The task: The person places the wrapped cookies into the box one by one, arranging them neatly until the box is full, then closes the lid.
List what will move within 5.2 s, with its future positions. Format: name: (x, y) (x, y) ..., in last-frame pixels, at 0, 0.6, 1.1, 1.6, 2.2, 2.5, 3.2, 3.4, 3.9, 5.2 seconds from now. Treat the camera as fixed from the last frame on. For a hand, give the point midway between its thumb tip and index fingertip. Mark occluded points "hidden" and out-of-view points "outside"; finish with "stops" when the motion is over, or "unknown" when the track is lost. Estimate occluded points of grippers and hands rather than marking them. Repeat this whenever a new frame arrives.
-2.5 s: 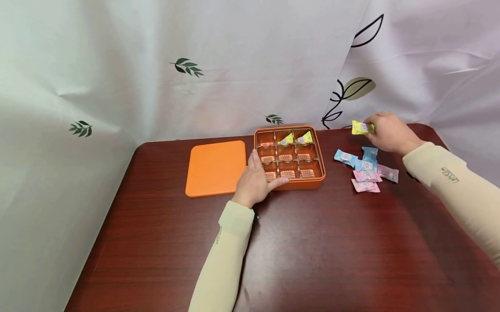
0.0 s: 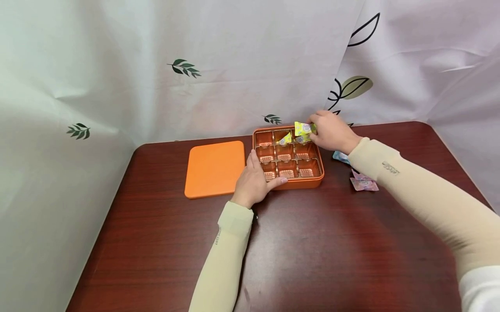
yellow wrapped cookie: (305, 129) (288, 132) (277, 133) (270, 136) (265, 138) (263, 139) (262, 143) (262, 143) (263, 143) (267, 140)
right hand: (308, 127) (290, 130) (279, 131) (272, 134) (267, 137) (266, 138) (262, 142) (263, 143) (261, 138) (285, 125)

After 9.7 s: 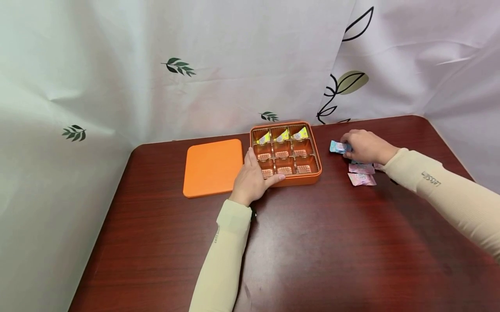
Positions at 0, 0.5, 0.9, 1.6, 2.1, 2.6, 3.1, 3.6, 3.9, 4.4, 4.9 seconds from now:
blue wrapped cookie: (340, 147) (336, 144) (333, 142) (328, 139) (324, 139) (316, 141) (311, 141) (308, 143) (306, 146) stops
right hand: (343, 149) (339, 145) (336, 143) (331, 140) (326, 140) (319, 141) (313, 142) (310, 143) (308, 144) stops

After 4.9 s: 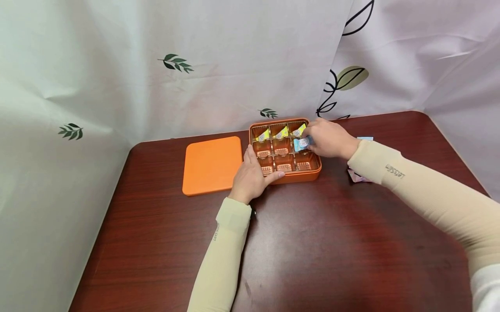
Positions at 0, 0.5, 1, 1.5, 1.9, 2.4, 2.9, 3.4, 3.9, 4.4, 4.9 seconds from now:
right hand: (305, 142) (302, 143) (302, 144) (301, 145) (299, 148) (298, 146) (306, 138) (319, 134) (333, 137) (349, 145) (360, 150)

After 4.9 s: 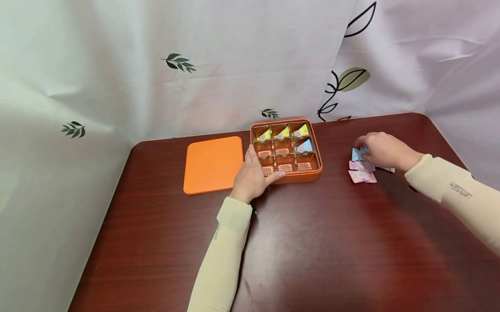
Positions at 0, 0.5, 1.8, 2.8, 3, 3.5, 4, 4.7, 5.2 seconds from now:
blue wrapped cookie: (361, 154) (362, 155) (361, 156) (357, 152) (356, 152) (351, 149) (347, 145) (338, 142) (330, 141)
right hand: (361, 150) (367, 154) (367, 158) (362, 154) (361, 153) (356, 151) (350, 146) (343, 142) (334, 142)

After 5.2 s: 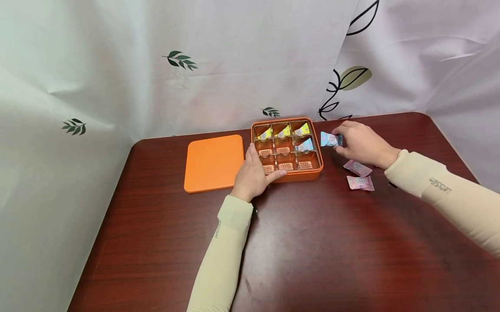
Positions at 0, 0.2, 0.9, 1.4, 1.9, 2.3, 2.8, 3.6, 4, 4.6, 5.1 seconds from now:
blue wrapped cookie: (331, 140) (328, 140) (314, 140) (303, 140) (294, 142) (290, 144) (286, 146) stops
right hand: (335, 141) (332, 141) (316, 140) (305, 141) (295, 142) (289, 142) (285, 144) (281, 147) (280, 145) (281, 145) (285, 138)

